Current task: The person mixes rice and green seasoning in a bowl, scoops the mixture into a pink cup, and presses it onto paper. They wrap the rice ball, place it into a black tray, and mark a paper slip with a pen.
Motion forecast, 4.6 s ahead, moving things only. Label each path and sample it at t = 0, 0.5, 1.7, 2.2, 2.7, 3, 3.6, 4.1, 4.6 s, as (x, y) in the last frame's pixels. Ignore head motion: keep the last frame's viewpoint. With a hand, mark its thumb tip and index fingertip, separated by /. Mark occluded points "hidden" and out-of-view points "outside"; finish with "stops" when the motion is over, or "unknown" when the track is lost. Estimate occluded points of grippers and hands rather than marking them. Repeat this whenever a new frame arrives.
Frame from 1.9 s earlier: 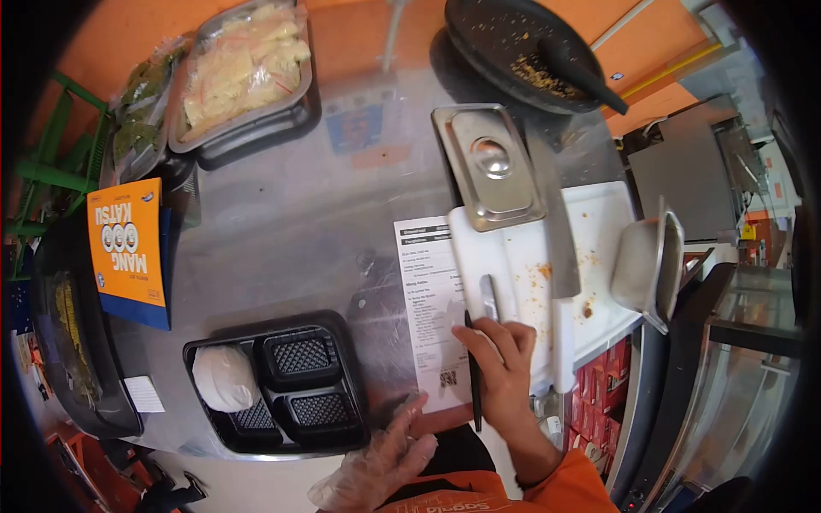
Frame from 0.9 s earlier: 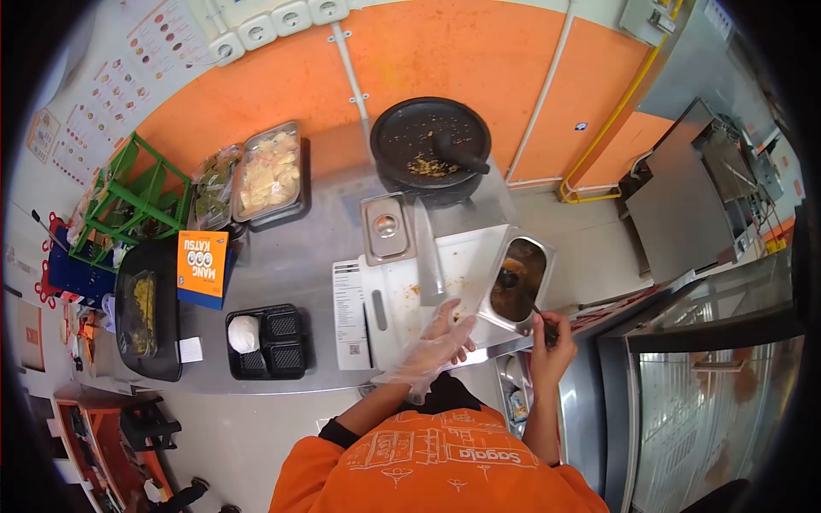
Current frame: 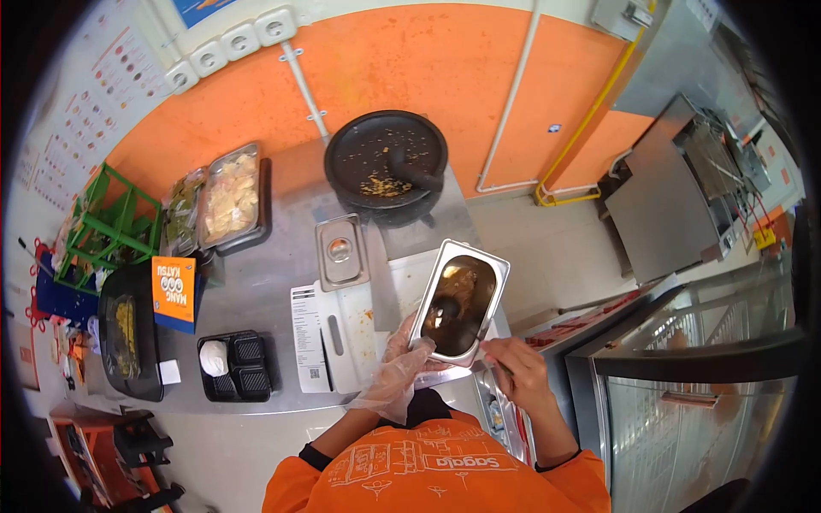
open steel pan of brown seasoning: (459, 304) (288, 345) hidden hidden hidden hidden hidden hidden hidden
black serving spoon: (472, 336) (263, 402) hidden hidden hidden hidden hidden hidden hidden
left hand: (432, 346)/(425, 308) (262, 400)/(253, 366) (213, 425)/(221, 413) outside outside outside outside outside outside
right hand: (490, 360)/(486, 346) (312, 399)/(310, 387) outside outside unknown

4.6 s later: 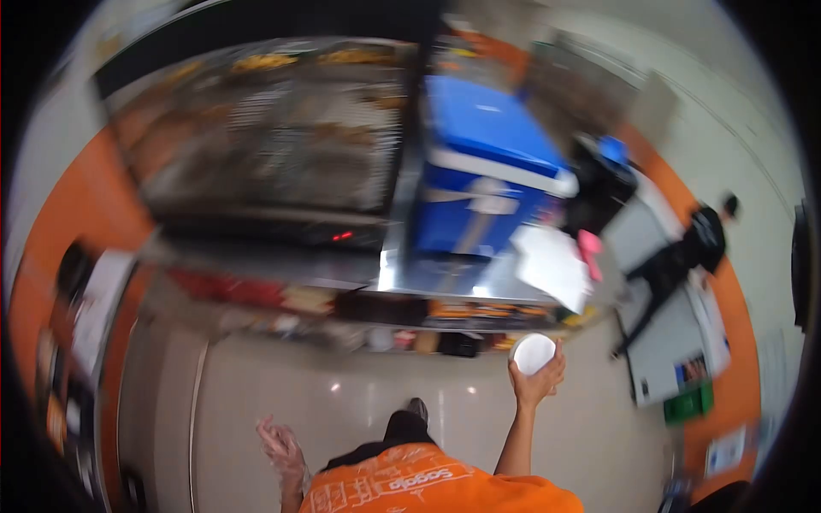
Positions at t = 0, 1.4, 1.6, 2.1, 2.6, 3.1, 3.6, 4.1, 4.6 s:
white digital kitchen scale: (535, 355) (59, 356) stops
black compartment tray with wrapped rice ball: hidden (78, 405) (75, 402) (62, 359) (62, 358) (61, 349) stops
left hand: (287, 430)/(275, 418) (87, 436)/(86, 437) (83, 433)/(82, 431) (62, 383)/(62, 385) (63, 382)/(63, 386) stops
right hand: (514, 364)/(559, 342) (67, 370)/(69, 356) (71, 377)/(73, 372) (60, 332)/(63, 331) (60, 329)/(63, 328) (74, 358)/(71, 356) (74, 354)/(71, 350) (64, 319)/(67, 315) (75, 359)/(73, 357)

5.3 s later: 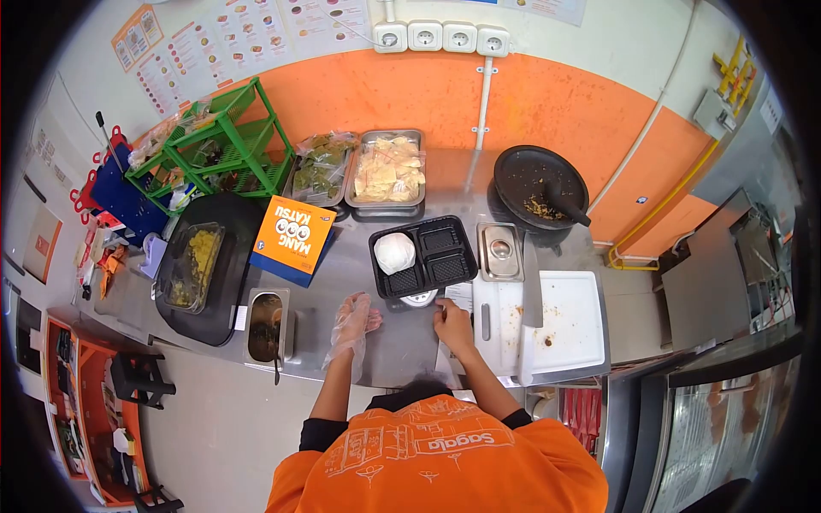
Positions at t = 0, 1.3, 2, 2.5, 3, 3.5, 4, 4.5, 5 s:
black compartment tray with wrapped rice ball: (423, 256) (421, 255) (422, 256) (421, 256) (390, 269) stops
left hand: (367, 295)/(364, 294) (384, 278)/(374, 275) (379, 277)/(369, 275) (373, 278)/(365, 277) (354, 302)/(352, 293) (347, 301)/(348, 298) (334, 310)/(339, 309) (262, 389)/(271, 384) (246, 378)/(252, 373)
right hand: (439, 311)/(439, 301) (473, 299)/(472, 295) (488, 290)/(488, 287) (485, 274)/(487, 271) (445, 275)/(444, 263) (436, 270)/(437, 262) (459, 274)/(460, 269) (370, 365)/(370, 359) (421, 317)/(425, 299)

